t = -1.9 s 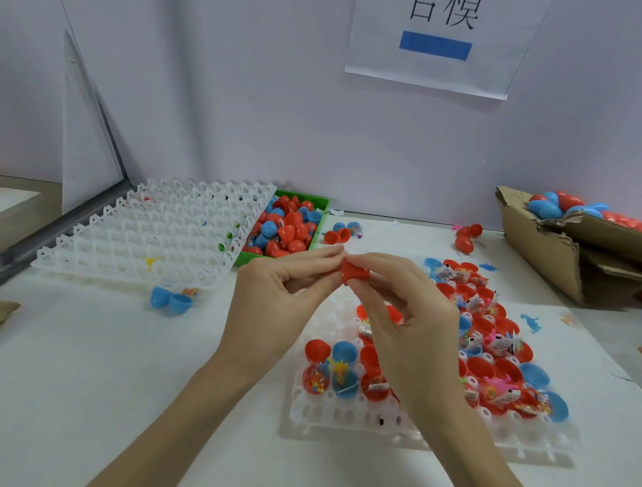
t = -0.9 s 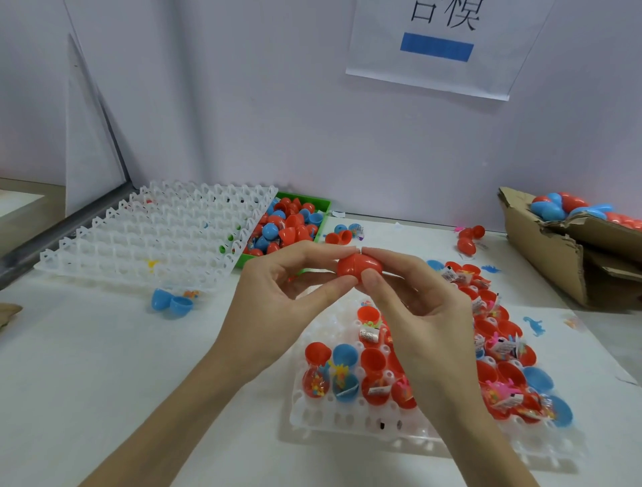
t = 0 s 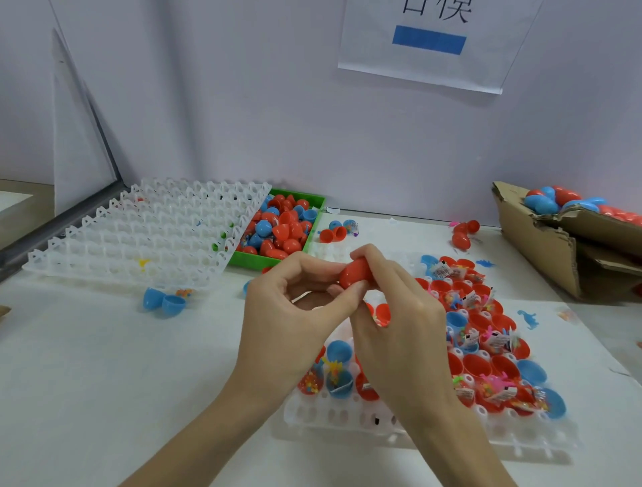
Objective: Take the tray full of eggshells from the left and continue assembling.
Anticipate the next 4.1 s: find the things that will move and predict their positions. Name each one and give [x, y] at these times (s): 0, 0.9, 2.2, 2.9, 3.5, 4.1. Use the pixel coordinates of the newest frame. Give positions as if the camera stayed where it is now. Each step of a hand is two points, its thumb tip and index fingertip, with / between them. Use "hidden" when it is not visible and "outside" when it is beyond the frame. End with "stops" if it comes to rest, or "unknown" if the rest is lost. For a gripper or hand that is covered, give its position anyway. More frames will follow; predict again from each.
red plastic eggshell: [357, 274] [360, 272] [344, 276] hidden hidden hidden
blue plastic eggshell with pink toy: hidden hidden hidden [409, 287] [406, 288] [360, 303]
left hand: [359, 288]/[347, 268] [342, 268]/[357, 273] [330, 254]/[373, 280] [282, 232]/[322, 272] [285, 231]/[321, 274] [349, 297]/[360, 289]
right hand: [347, 291]/[355, 251] [355, 285]/[363, 240] [331, 296]/[340, 252] [507, 188]/[490, 187] [402, 271]/[402, 271] [369, 287]/[376, 290]

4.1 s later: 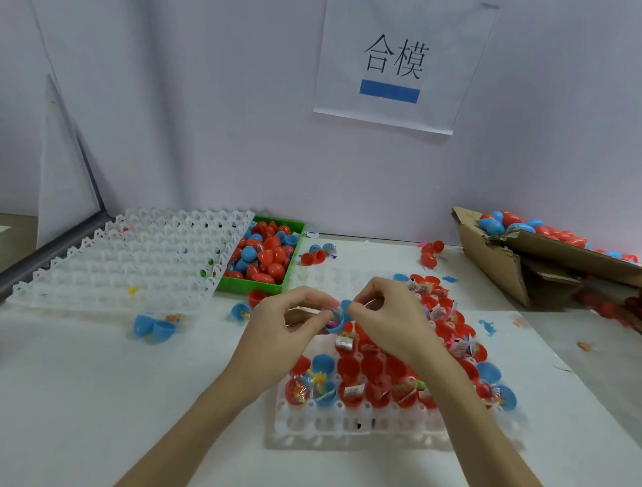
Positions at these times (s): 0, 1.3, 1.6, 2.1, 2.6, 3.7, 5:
blue plastic eggshell with pink toy: [339, 316] [335, 300] [336, 296] [339, 287] [339, 287] [329, 289] [332, 286]
left hand: [330, 313]/[340, 306] [324, 298]/[309, 283] [324, 299]/[317, 293] [324, 299]/[327, 287] [328, 300]/[324, 287] [320, 293]/[317, 260] [327, 302]/[323, 268]
right hand: [348, 304]/[354, 307] [339, 298]/[334, 286] [338, 292]/[334, 280] [346, 286]/[343, 274] [345, 289]/[343, 274] [336, 298]/[332, 276] [344, 290]/[338, 269]

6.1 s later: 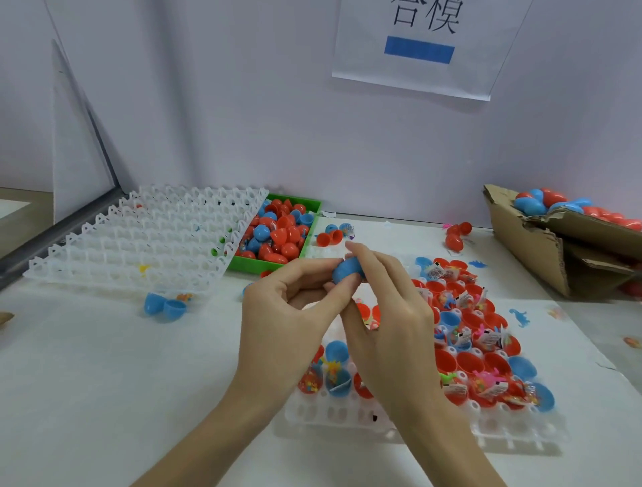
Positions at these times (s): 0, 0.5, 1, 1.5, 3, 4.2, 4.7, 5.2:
blue plastic eggshell with pink toy: [348, 271] [350, 275] [399, 231] hidden hidden hidden hidden hidden
blue plastic eggshell with green toy: [426, 266] [426, 266] [426, 266] [426, 266] [348, 290] [347, 283] [352, 280] [357, 275]
left hand: [352, 280]/[346, 257] [346, 264]/[345, 265] [298, 234]/[318, 265] [296, 239]/[318, 278] [339, 300]/[345, 285] [337, 276]/[343, 260] [348, 290]/[346, 261] [364, 300]/[363, 247]
right hand: [345, 291]/[358, 244] [344, 289]/[357, 254] [404, 238]/[398, 221] [454, 234]/[446, 233] [364, 284]/[365, 275] [361, 278]/[358, 264] [372, 275]/[365, 264] [374, 268]/[340, 256]

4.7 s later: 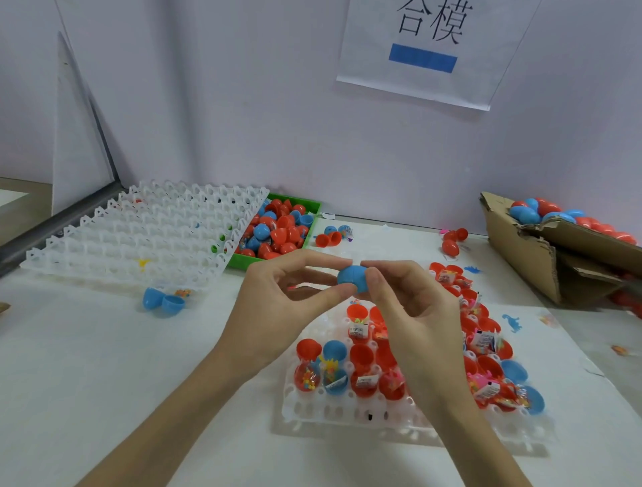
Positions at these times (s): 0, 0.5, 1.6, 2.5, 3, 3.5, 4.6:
left hand: [349, 290]/[347, 261] [364, 300]/[365, 249] [364, 303]/[357, 255] [348, 283]/[365, 251] [340, 277]/[354, 276] [354, 272]/[357, 279] [346, 264]/[394, 288]
right hand: [372, 276]/[366, 265] [376, 268]/[342, 257] [366, 276]/[326, 276] [358, 279]/[362, 254] [332, 304]/[349, 255] [326, 305]/[332, 266] [355, 289]/[354, 266]

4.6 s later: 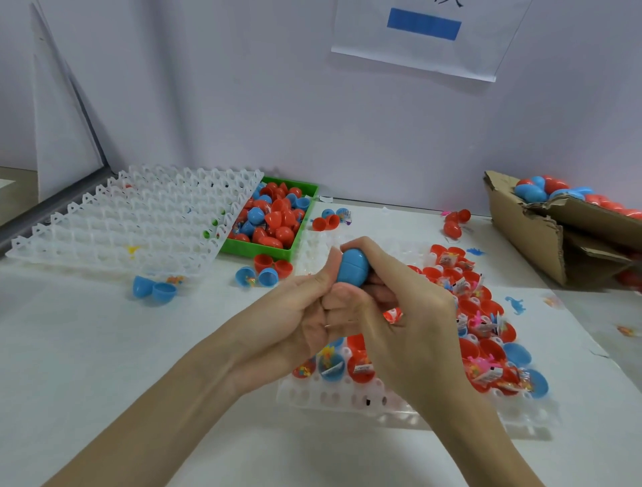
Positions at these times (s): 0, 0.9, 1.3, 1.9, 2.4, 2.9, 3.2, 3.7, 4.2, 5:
blue plastic eggshell with green toy: [352, 269] [352, 273] [354, 268] [350, 271] [348, 266] [346, 274] [345, 274] [345, 267] [322, 233] [267, 190]
left hand: [340, 245]/[392, 270] [341, 245]/[383, 267] [344, 263]/[352, 269] [346, 259]/[353, 274] [336, 251]/[364, 270] [346, 270]/[346, 264] [343, 270]/[343, 263] [341, 267]/[344, 249] [282, 233]/[297, 249] [292, 251]/[307, 262]
right hand: [350, 272]/[349, 248] [344, 291]/[347, 248] [343, 289]/[352, 240] [336, 291]/[347, 241] [336, 283]/[352, 239] [333, 294]/[344, 256] [334, 293]/[342, 250] [336, 289]/[343, 239] [324, 241]/[322, 222] [364, 272]/[361, 273]

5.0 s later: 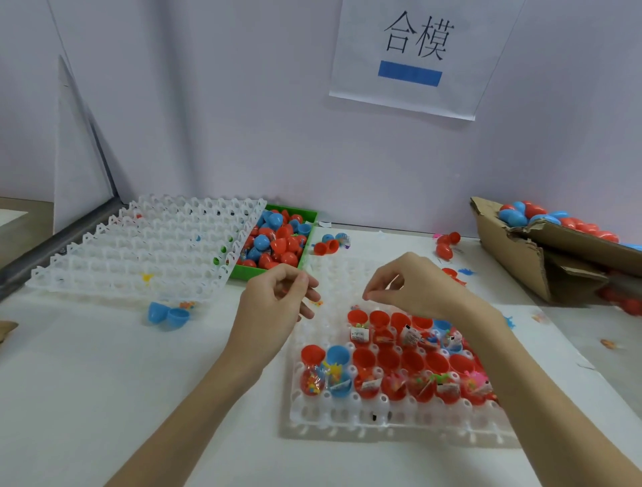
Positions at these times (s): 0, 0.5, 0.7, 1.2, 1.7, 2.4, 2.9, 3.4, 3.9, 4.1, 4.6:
red plastic eggshell with wrapped toy: [358, 326] [361, 324] [362, 316] [351, 294] [345, 286] [339, 289] [340, 279] [346, 275] [342, 278] [343, 276] [335, 280]
left hand: [300, 276]/[314, 286] [329, 292]/[329, 294] [344, 306]/[341, 295] [349, 307]/[349, 283] [344, 296]/[337, 278] [339, 296]/[337, 289] [334, 288]/[337, 281] [336, 286]/[340, 267] [333, 277]/[327, 268] [332, 275]/[328, 264] [324, 268]/[320, 261]
right hand: [366, 294]/[362, 295] [357, 304]/[355, 302] [366, 295]/[356, 293] [371, 280]/[352, 281] [352, 281]/[350, 267] [354, 270]/[349, 266] [342, 280]/[344, 263] [348, 274]/[349, 259] [344, 276]/[342, 262] [349, 273]/[347, 259] [339, 281]/[339, 264]

